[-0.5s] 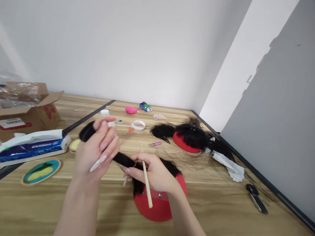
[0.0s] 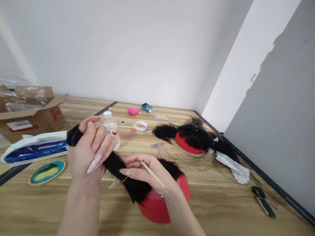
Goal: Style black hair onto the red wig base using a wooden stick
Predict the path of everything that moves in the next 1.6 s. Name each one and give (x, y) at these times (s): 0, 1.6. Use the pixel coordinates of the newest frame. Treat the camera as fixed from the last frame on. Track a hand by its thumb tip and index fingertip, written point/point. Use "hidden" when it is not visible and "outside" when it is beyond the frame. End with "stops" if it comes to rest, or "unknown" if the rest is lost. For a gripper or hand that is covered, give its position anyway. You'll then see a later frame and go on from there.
black hair bundle: (110, 162) (94, 159)
yellow rubber band: (124, 180) (127, 172)
left hand: (95, 124)/(100, 121) (62, 123)/(68, 125)
right hand: (123, 177)/(123, 166) (132, 182)/(129, 168)

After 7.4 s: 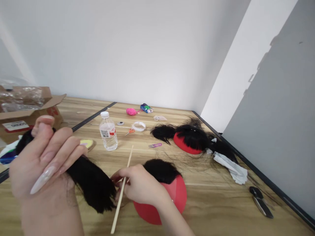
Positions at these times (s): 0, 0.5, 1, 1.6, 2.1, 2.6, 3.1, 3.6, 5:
black hair bundle: hidden hidden (76, 161) (113, 152) (91, 164) (75, 154) (122, 160) (96, 152) (115, 154)
wooden stick: (123, 189) (167, 155) (185, 156) (138, 171) (120, 195) (145, 175) (136, 169) (142, 173) (139, 172)
right hand: (123, 186)/(108, 185) (155, 150)/(154, 146) (181, 157)/(178, 155) (129, 168)/(123, 160) (119, 194)/(112, 188) (130, 166)/(126, 160) (129, 169)/(121, 159) (129, 170)/(124, 158) (126, 165)/(126, 154)

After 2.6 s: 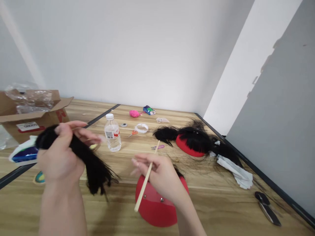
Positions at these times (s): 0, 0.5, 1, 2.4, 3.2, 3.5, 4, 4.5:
black hair bundle: (84, 153) (126, 160) (102, 152) (120, 154) (97, 161) (96, 166) (113, 156) (93, 167)
wooden stick: (148, 175) (139, 169) (146, 173) (143, 171) (123, 191) (127, 199) (130, 178) (129, 195)
left hand: (72, 122)/(84, 126) (131, 133)/(135, 141) (107, 126)/(110, 134) (127, 129)/(123, 141) (85, 121)/(90, 132) (83, 120)/(85, 132) (114, 125)/(112, 136) (76, 121)/(81, 131)
right hand: (134, 166)/(130, 160) (133, 169)/(125, 159) (133, 169)/(128, 158) (130, 164)/(130, 154) (115, 192)/(111, 188) (112, 222)/(106, 200) (117, 180)/(116, 163) (132, 196)/(117, 197)

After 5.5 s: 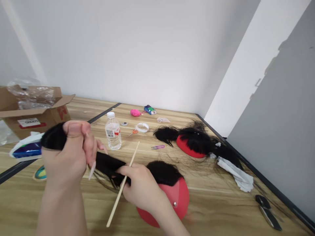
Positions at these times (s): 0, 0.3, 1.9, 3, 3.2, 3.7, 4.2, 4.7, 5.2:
black hair bundle: (101, 162) (97, 164) (82, 163) (88, 167) (84, 159) (132, 158) (110, 159) (111, 167) (123, 159)
wooden stick: (124, 183) (128, 190) (142, 193) (147, 176) (149, 175) (140, 169) (145, 164) (144, 176) (141, 163)
right hand: (125, 183)/(112, 177) (131, 190)/(116, 181) (129, 198)/(124, 194) (144, 176)/(140, 176) (134, 174)/(133, 164) (134, 167)/(125, 160) (143, 167)/(134, 162) (126, 183)/(126, 160) (136, 169)/(126, 158)

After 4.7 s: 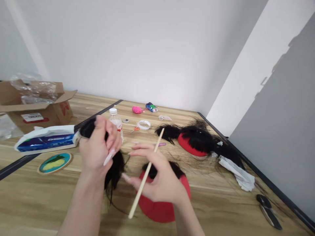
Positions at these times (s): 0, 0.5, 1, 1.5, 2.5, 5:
black hair bundle: (115, 163) (127, 155) (105, 154) (123, 157) (78, 158) (89, 158)
wooden stick: (147, 172) (144, 160) (163, 149) (134, 173) (206, 152) (259, 128)
left hand: (107, 112)/(109, 132) (128, 124)/(120, 144) (102, 117)/(93, 135) (126, 120)/(120, 143) (64, 111)/(67, 130) (94, 116)/(89, 131)
right hand: (130, 179)/(129, 156) (138, 165)/(129, 154) (160, 154)/(153, 145) (117, 186)/(123, 152) (197, 142)/(191, 147) (241, 130)/(242, 129)

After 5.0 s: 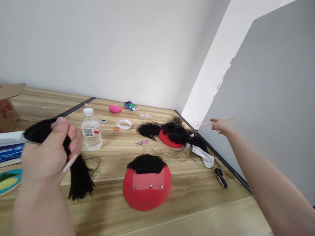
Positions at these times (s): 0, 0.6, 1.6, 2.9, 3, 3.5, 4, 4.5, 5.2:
black hair bundle: (76, 164) (89, 154) (85, 165) (70, 162) (73, 162) (90, 160) (83, 162) (92, 162) (88, 161)
wooden stick: (216, 122) (143, 145) (117, 166) (140, 155) (142, 151) (111, 167) (143, 152) (119, 168) (141, 154)
left hand: (79, 120)/(73, 137) (93, 124)/(90, 142) (74, 120)/(74, 141) (45, 112)/(48, 139) (53, 110)/(56, 138) (68, 113)/(74, 137) (73, 111)/(67, 137) (77, 112)/(76, 138) (81, 112)/(76, 138)
right hand: (206, 124)/(206, 124) (133, 147)/(130, 139) (112, 162)/(102, 162) (137, 156)/(132, 153) (135, 152)/(130, 150) (112, 168)/(98, 161) (139, 154)/(134, 149) (109, 167)/(104, 162) (141, 156)/(133, 156)

